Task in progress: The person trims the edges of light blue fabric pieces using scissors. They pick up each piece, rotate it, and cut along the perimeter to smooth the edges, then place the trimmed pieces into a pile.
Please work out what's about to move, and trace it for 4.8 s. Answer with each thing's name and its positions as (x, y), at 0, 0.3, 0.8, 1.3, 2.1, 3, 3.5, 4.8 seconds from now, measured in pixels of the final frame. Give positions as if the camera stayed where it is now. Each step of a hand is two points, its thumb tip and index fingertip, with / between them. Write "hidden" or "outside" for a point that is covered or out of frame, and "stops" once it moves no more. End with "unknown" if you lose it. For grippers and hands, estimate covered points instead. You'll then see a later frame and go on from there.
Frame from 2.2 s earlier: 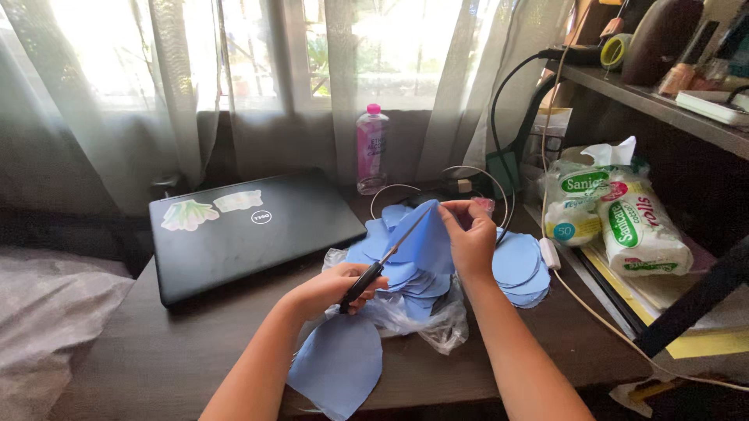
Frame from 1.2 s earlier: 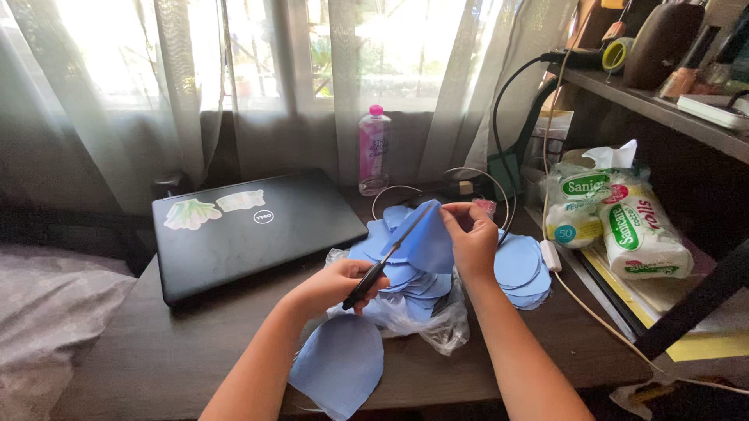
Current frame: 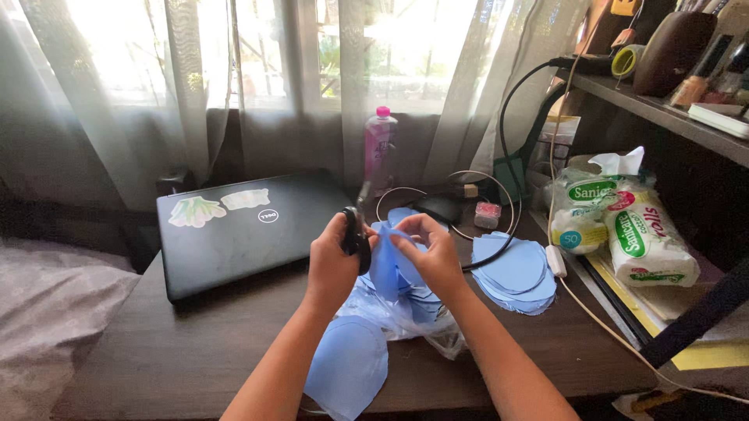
black-handled scissors: (357, 216) (370, 220) (370, 220) (389, 257) (382, 241) (367, 225) (364, 225) (380, 247)
light blue fabric piece: (392, 257) (397, 258) (407, 242) (432, 239) (420, 243) (384, 258) (384, 259) (419, 240)
left hand: (377, 237)/(367, 230) (381, 241)/(370, 234) (391, 259)/(373, 235) (389, 285)/(384, 287) (396, 275)/(377, 271) (381, 252)/(368, 243) (380, 249)/(366, 241) (383, 280)/(372, 264)
right hand: (395, 238)/(398, 233) (401, 239)/(404, 241) (419, 225)/(423, 222) (446, 215)/(448, 214) (441, 221)/(444, 217) (388, 248)/(390, 247) (387, 253)/(389, 252) (428, 230)/(432, 222)

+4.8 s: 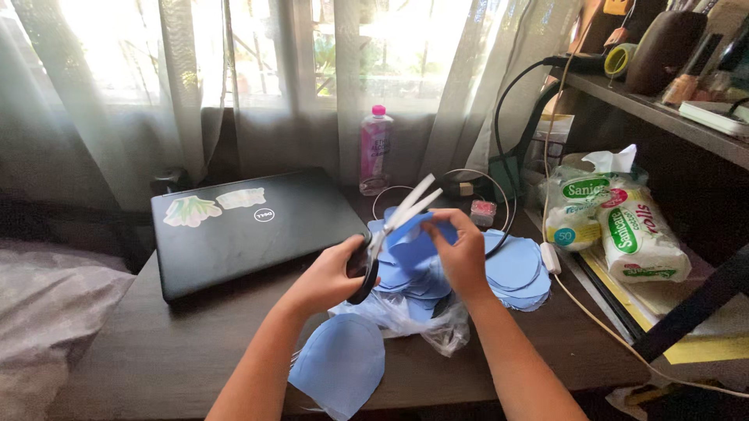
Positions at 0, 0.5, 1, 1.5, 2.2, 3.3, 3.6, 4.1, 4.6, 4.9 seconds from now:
black-handled scissors: (376, 244) (373, 260) (373, 260) (371, 259) (359, 215) (360, 216) (363, 218) (361, 218) (370, 222) (371, 257)
light blue fabric piece: (415, 237) (426, 228) (427, 230) (424, 228) (389, 241) (384, 243) (379, 249) (381, 248) (403, 235) (410, 233)
left hand: (379, 277)/(368, 262) (374, 296)/(354, 292) (376, 294)/(355, 293) (375, 287)/(366, 285) (373, 238)/(365, 230) (371, 238)/(363, 229) (373, 239)/(365, 232) (376, 241)/(367, 233) (383, 260)/(368, 241) (363, 285)/(365, 276)
right hand: (424, 227)/(428, 219) (443, 221)/(447, 211) (438, 223)/(443, 215) (434, 224)/(441, 214) (385, 242)/(390, 240) (392, 242)/(395, 244) (381, 253)/(388, 250) (382, 252)/(390, 250) (415, 230)/(419, 223) (428, 225)/(431, 217)

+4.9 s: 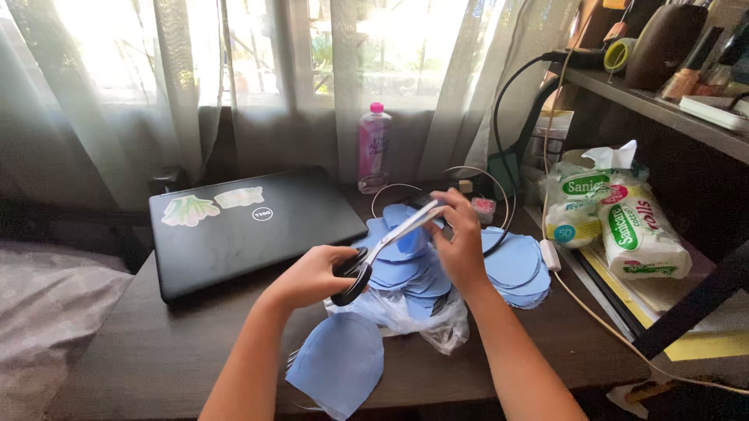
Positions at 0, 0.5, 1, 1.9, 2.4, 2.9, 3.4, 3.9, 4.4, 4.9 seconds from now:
black-handled scissors: (370, 256) (361, 261) (373, 262) (377, 261) (378, 262) (376, 263) (375, 232) (363, 219) stops
light blue fabric piece: (410, 232) (408, 228) (418, 222) (419, 221) (423, 222) (423, 222) (409, 229) (379, 251) stops
left hand: (362, 284)/(364, 275) (353, 284)/(353, 288) (368, 283)/(366, 292) (379, 282)/(374, 290) (377, 285)/(377, 291) (376, 284)/(375, 292) (386, 272)/(367, 268) (375, 239)/(365, 233) stops
right hand: (428, 223)/(430, 215) (425, 222)/(427, 223) (435, 216)/(436, 214) (438, 216)/(437, 215) (441, 213)/(439, 213) (439, 213)/(438, 213) (423, 222)/(423, 221) (384, 246)/(385, 243) (390, 243)/(392, 237) (386, 245)/(385, 243)

